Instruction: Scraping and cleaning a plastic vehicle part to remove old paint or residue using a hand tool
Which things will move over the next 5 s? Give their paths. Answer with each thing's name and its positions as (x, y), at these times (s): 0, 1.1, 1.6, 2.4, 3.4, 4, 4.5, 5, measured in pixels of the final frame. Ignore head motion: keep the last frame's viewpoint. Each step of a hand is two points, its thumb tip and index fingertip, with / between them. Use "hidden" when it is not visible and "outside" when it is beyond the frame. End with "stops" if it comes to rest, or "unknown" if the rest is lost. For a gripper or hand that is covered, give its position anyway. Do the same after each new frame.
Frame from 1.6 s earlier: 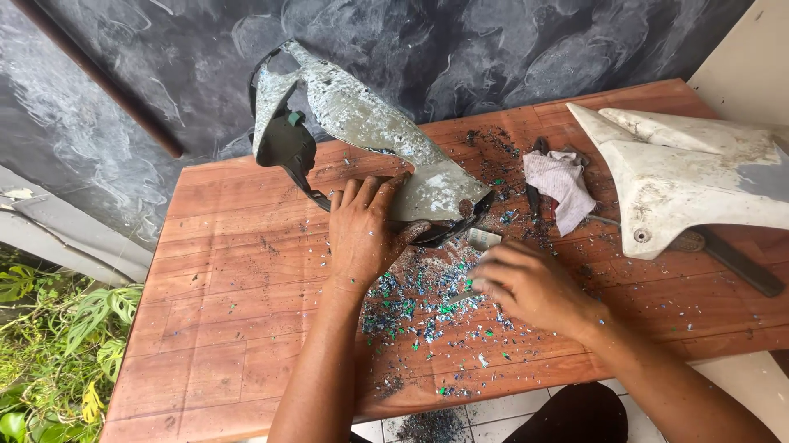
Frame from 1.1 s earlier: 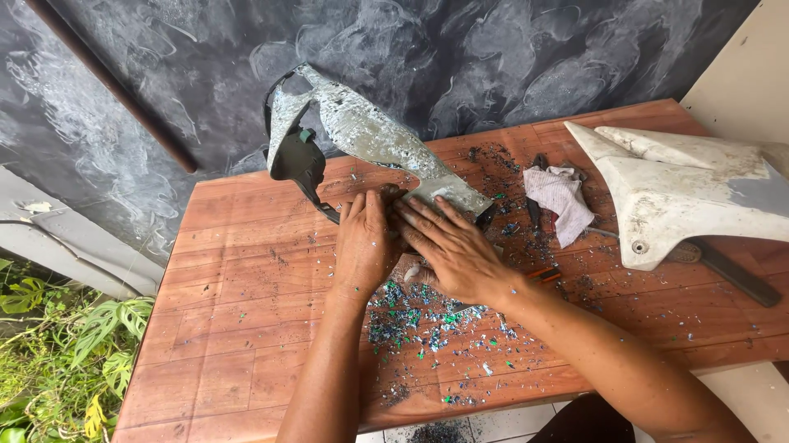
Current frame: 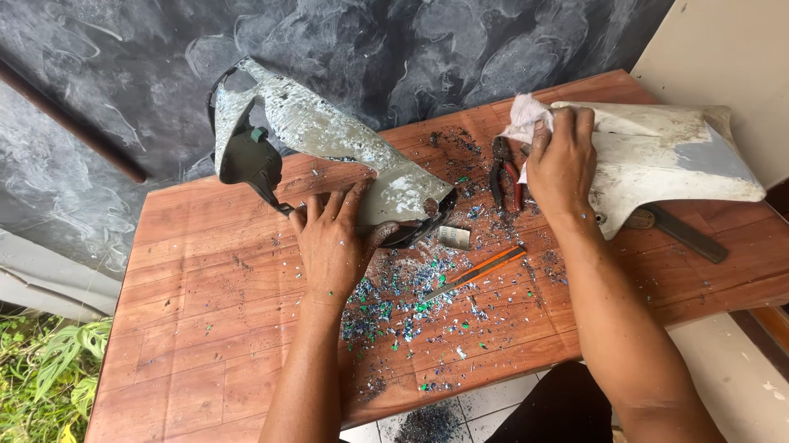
pale pink rag: (526, 121) (379, 186) (374, 190) (520, 187) stops
small folded sandpaper: (454, 237) (454, 237) (454, 237) (454, 237) (376, 202) (405, 170) (400, 179) (388, 191)
left hand: (386, 233)/(367, 185) (387, 235)/(352, 195) (381, 230)/(345, 180) (392, 226)/(364, 183) (382, 231)/(359, 197) (390, 226)/(362, 191) stops
right hand: (545, 129)/(552, 122) (382, 230)/(374, 186) (383, 239)/(372, 183) (459, 205)/(463, 198) (382, 219)/(372, 216) (419, 178)/(405, 173) (412, 191)/(393, 187) (392, 212)/(374, 207)

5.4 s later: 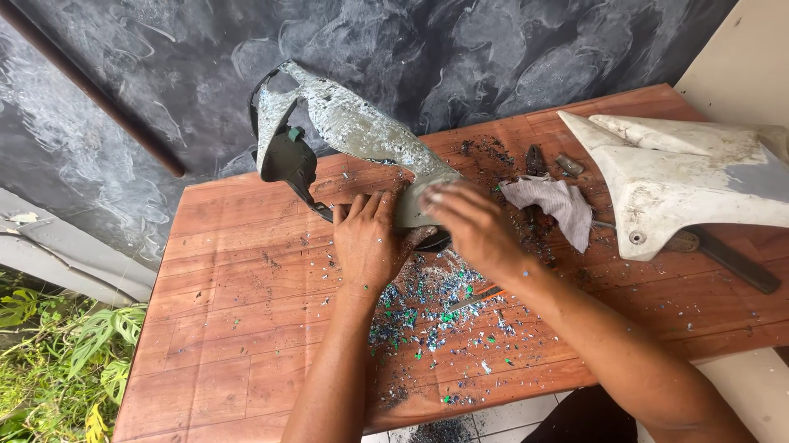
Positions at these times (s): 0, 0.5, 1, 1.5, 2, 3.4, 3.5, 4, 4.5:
small folded sandpaper: (429, 196) (414, 205) (422, 190) (444, 178) (437, 177) (428, 187) (444, 172) (454, 167) (436, 183)
left hand: (419, 235)/(400, 195) (409, 227)/(399, 199) (424, 233)/(399, 199) (428, 231)/(399, 202) (422, 219)/(401, 179) stops
right hand: (436, 210)/(420, 204) (418, 226)/(406, 221) (431, 201)/(417, 195) (455, 188)/(440, 180) (443, 194)/(432, 188) (438, 199)/(425, 193) (453, 183)/(442, 174) (461, 178)/(452, 162) (447, 200)/(433, 195)

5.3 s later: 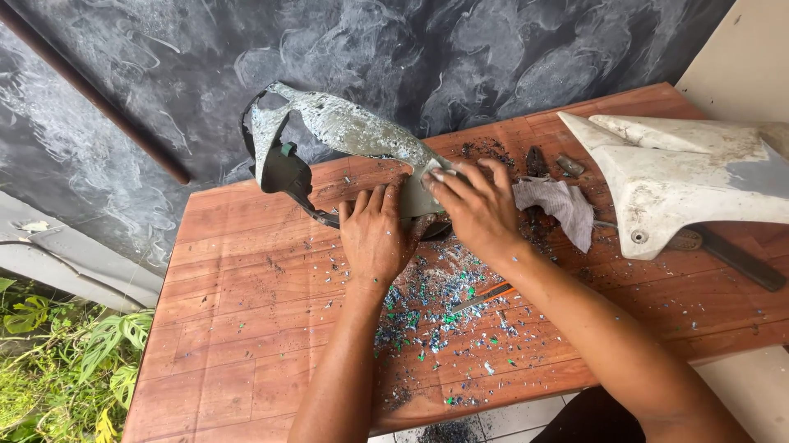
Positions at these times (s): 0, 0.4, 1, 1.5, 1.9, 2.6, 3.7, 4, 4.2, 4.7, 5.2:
small folded sandpaper: (432, 170) (436, 164) (422, 191) (433, 179) (445, 177) (456, 172) (440, 188) (440, 192) (465, 170) (467, 180) (458, 195)
right hand: (440, 193)/(430, 188) (443, 189)/(433, 179) (431, 218)/(419, 214) (450, 201)/(435, 194) (464, 198)/(451, 193) (468, 189)/(456, 179) (450, 205)/(438, 200) (449, 211)/(437, 206) (474, 183)/(464, 177) (474, 198)/(462, 193) (470, 209)/(454, 206)

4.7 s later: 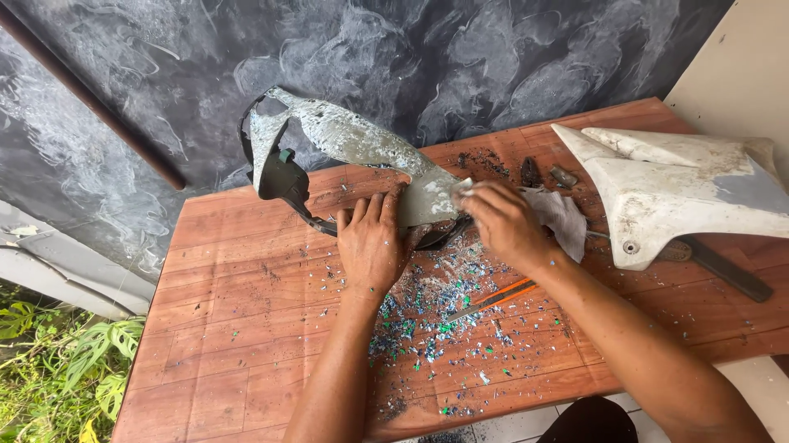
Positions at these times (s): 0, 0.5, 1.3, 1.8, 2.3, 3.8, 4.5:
small folded sandpaper: (462, 190) (454, 204) (454, 200) (466, 185) (445, 197) (446, 171) (466, 201)
left hand: (417, 232)/(399, 188) (412, 233)/(397, 191) (416, 233)/(397, 190) (413, 231)/(399, 186) (417, 231)/(396, 186) (425, 232)/(398, 185) (431, 256)/(401, 208)
right hand: (469, 207)/(458, 202) (465, 219)/(450, 215) (466, 211)/(454, 208) (472, 198)/(462, 193) (452, 215)/(440, 209) (453, 192)/(441, 182) (452, 216)/(447, 192)

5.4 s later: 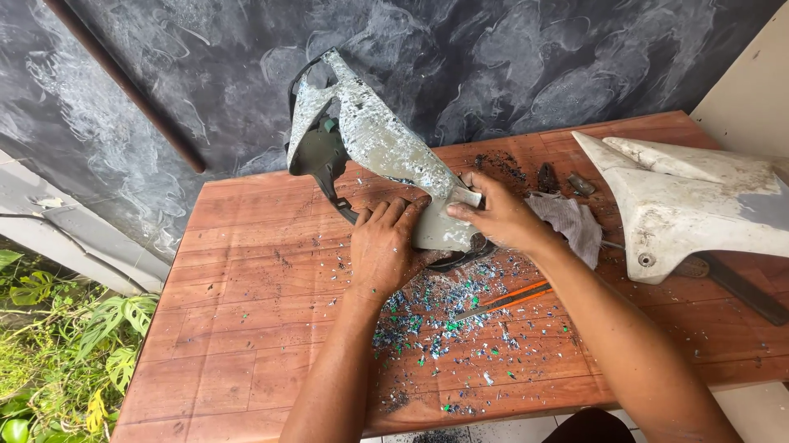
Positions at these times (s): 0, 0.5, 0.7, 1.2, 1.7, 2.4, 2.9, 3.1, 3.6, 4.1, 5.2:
right hand: (445, 212)/(448, 193) (443, 210)/(446, 192) (450, 216)/(449, 193) (459, 229)/(455, 192) (468, 213)/(463, 189) (484, 228)/(467, 181) (451, 224)/(448, 197) (455, 217)/(451, 194) (475, 229)/(461, 189) (458, 222)/(455, 195) (467, 231)/(466, 190)

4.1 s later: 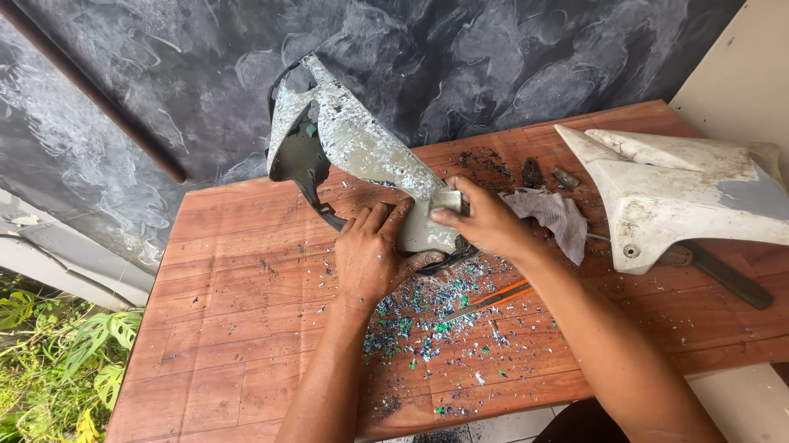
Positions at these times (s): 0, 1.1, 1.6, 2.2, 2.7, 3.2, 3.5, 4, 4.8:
small folded sandpaper: (445, 202) (456, 210) (446, 201) (455, 208) (453, 215) (437, 210) (453, 219) (439, 212) (480, 171)
right hand: (441, 223)/(437, 196) (450, 232)/(448, 190) (436, 216)/(443, 197) (445, 231)/(447, 195) (445, 238)/(455, 193) (437, 226)/(454, 182) (450, 238)/(454, 185) (440, 230)/(450, 177) (497, 163)/(489, 143)

